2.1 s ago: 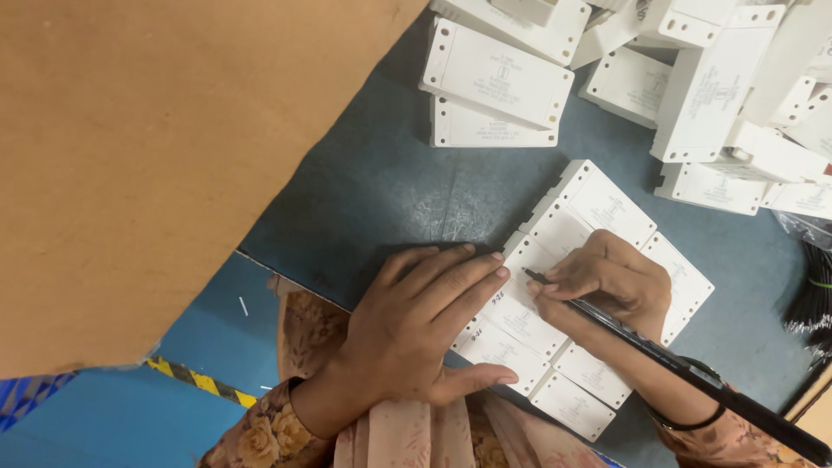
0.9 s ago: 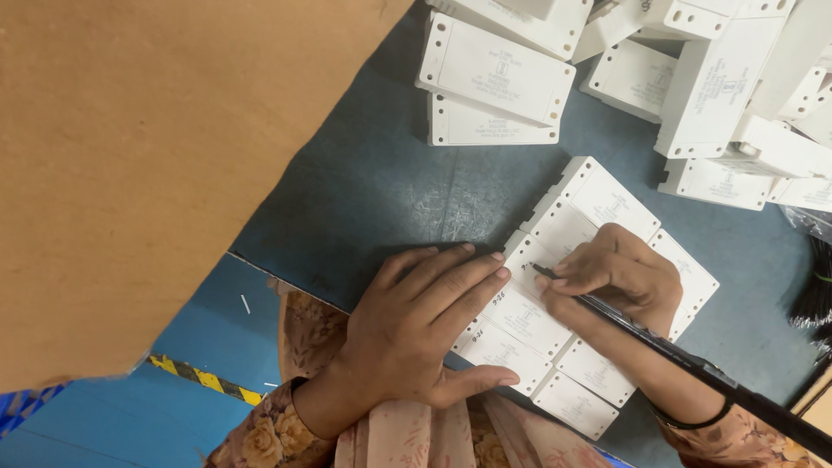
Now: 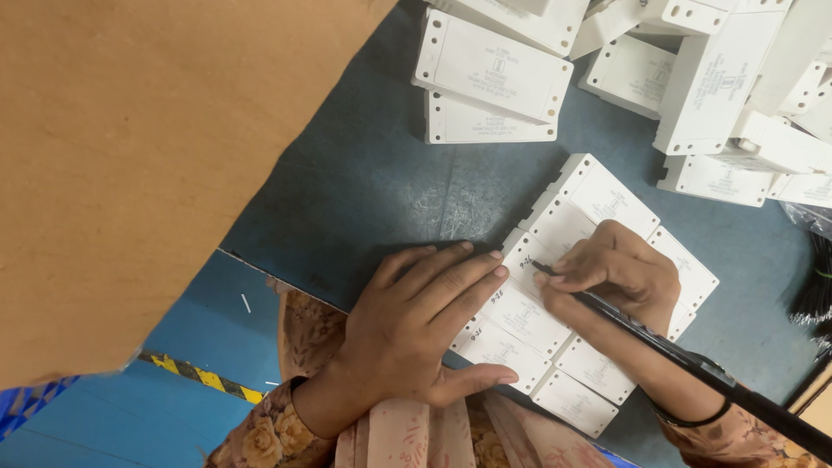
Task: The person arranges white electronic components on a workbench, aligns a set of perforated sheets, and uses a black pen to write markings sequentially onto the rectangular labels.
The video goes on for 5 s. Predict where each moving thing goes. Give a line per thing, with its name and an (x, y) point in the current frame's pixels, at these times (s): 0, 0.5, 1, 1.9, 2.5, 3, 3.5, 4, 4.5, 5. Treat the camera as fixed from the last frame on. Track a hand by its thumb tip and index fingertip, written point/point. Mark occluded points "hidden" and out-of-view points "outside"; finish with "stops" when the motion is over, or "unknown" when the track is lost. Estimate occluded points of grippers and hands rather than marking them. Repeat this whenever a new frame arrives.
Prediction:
black marker pen: (684, 358) (713, 321) (703, 322) (701, 316) (703, 316) (703, 317) (705, 316) (741, 276) (732, 278) (727, 271)
left hand: (511, 377)/(495, 271) (540, 375)/(525, 243) (545, 353)/(524, 227) (546, 353)/(525, 226) (545, 351)/(525, 225) (546, 350)/(526, 226) (546, 350)/(526, 225) (570, 344)/(551, 205) (578, 322)/(554, 196) (579, 324)/(555, 192)
right hand: (548, 291)/(561, 289) (576, 251)/(596, 259) (567, 264)/(583, 260) (573, 261)/(586, 260) (572, 259)/(585, 257) (573, 261)/(587, 257) (572, 255)/(587, 253) (609, 221)/(630, 225) (593, 217)/(613, 218) (595, 216)/(613, 217)

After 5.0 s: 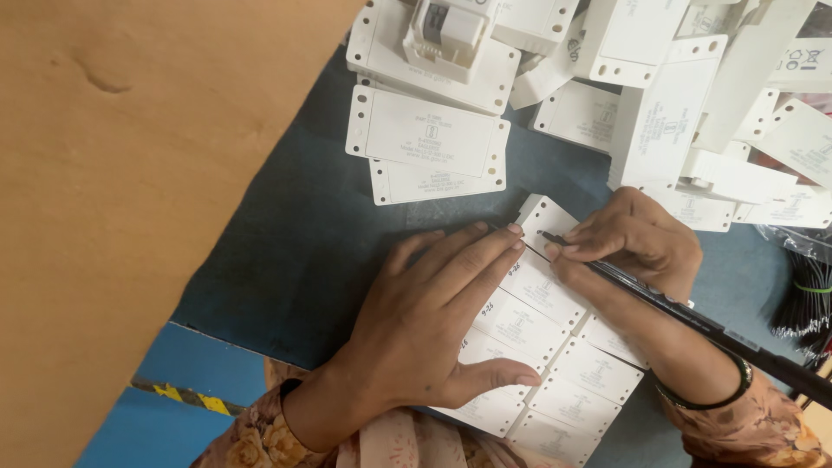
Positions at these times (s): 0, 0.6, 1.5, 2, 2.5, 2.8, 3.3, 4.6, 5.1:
black marker pen: (686, 313) (689, 316) (691, 315) (691, 316) (734, 458) outside outside stops
left hand: (536, 382)/(508, 244) (536, 382)/(510, 245) (535, 380)/(509, 244) (534, 382)/(508, 244) outside/(523, 439) (507, 456)/(517, 455) (507, 436)/(506, 440) (509, 437)/(509, 440) (503, 435)/(509, 439)
right hand: (557, 255)/(573, 258) (561, 254)/(577, 259) (563, 243)/(582, 253) (562, 247)/(581, 254) (619, 384)/(637, 395) (550, 450)/(570, 462) (541, 438)/(559, 447) stops

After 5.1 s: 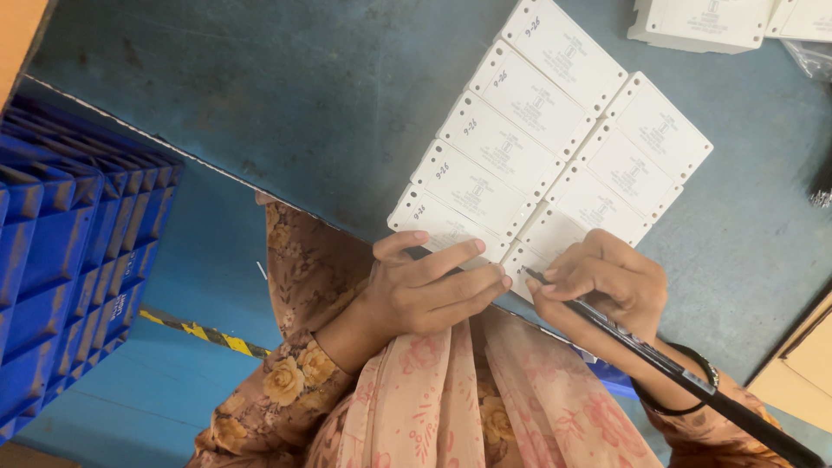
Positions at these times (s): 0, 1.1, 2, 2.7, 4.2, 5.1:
black marker pen: (670, 367) (707, 337) (690, 336) (693, 333) (701, 327) (717, 293)
left hand: (490, 283)/(497, 288) (526, 322)/(527, 265) (534, 325)/(527, 248) (535, 324)/(526, 249) (537, 319)/(530, 244) (562, 301)/(551, 201)
right hand: (536, 293)/(554, 295) (575, 277)/(598, 289) (555, 269)/(573, 266) (557, 266)/(578, 265) (570, 266)/(588, 266) (579, 237)/(599, 231)

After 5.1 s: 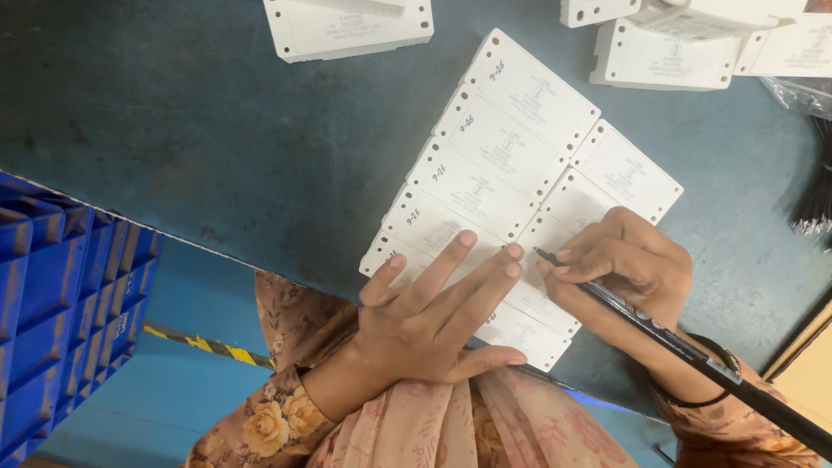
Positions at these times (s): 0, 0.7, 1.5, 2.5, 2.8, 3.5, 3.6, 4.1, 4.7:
black marker pen: (684, 348) (683, 348) (687, 347) (690, 346) (731, 322) (727, 308) (725, 306) (721, 303) (717, 297)
left hand: (529, 356)/(513, 259) (530, 359)/(511, 258) (529, 356)/(512, 261) (529, 356)/(508, 260) (531, 361)/(503, 248) (575, 331)/(554, 206) (574, 331)/(553, 207) (576, 332)/(553, 207) (571, 329)/(542, 210)
right hand: (550, 282)/(567, 279) (552, 280)/(569, 276) (556, 274)/(572, 273) (559, 270)/(577, 271) (598, 258)/(621, 269) (576, 234)/(600, 232) (575, 232)/(600, 230) (578, 235)/(600, 233) (579, 225)/(604, 227)

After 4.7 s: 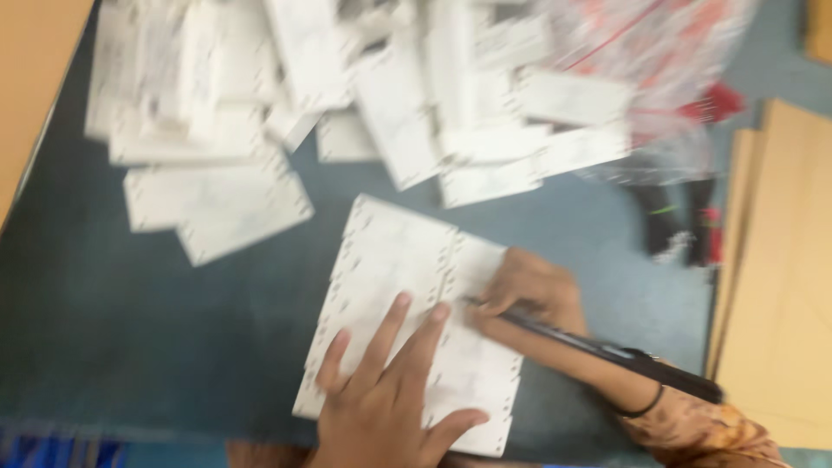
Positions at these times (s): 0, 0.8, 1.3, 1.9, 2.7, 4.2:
black marker pen: (591, 346) (581, 327) (579, 319) (611, 336) (588, 359) (595, 351)
left hand: (483, 412)/(432, 316) (462, 391)/(430, 313) (469, 391)/(431, 310) (470, 404)/(436, 313) stops

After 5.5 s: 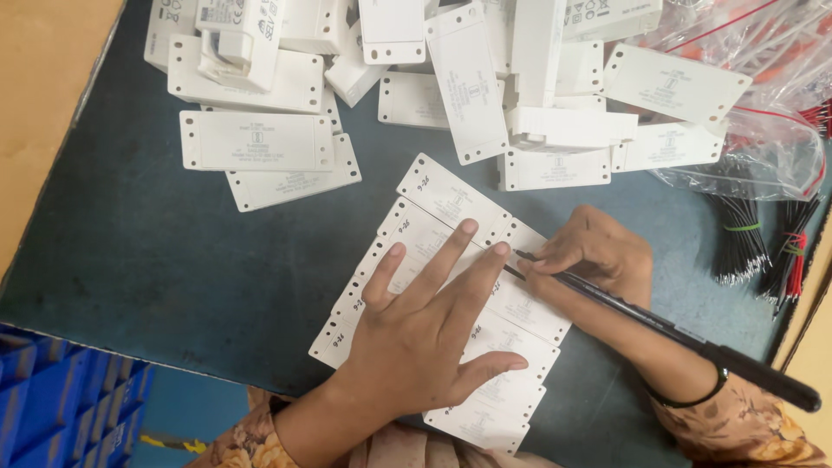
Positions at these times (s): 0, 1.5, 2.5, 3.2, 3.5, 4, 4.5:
black marker pen: (666, 326) (668, 330) (671, 327) (710, 303) (783, 358) (657, 393) (597, 361)
left hand: (525, 360)/(495, 254) (522, 357)/(495, 255) (522, 357)/(494, 255) (526, 363)/(500, 251) (460, 393)/(423, 277) outside/(416, 377) (394, 425)/(452, 320)
right hand: (527, 271)/(543, 269) (533, 274)/(545, 270) (534, 263)/(548, 263) (570, 246)/(587, 249) (804, 313)/(709, 274) (604, 327)/(635, 308) (541, 334)/(579, 287)

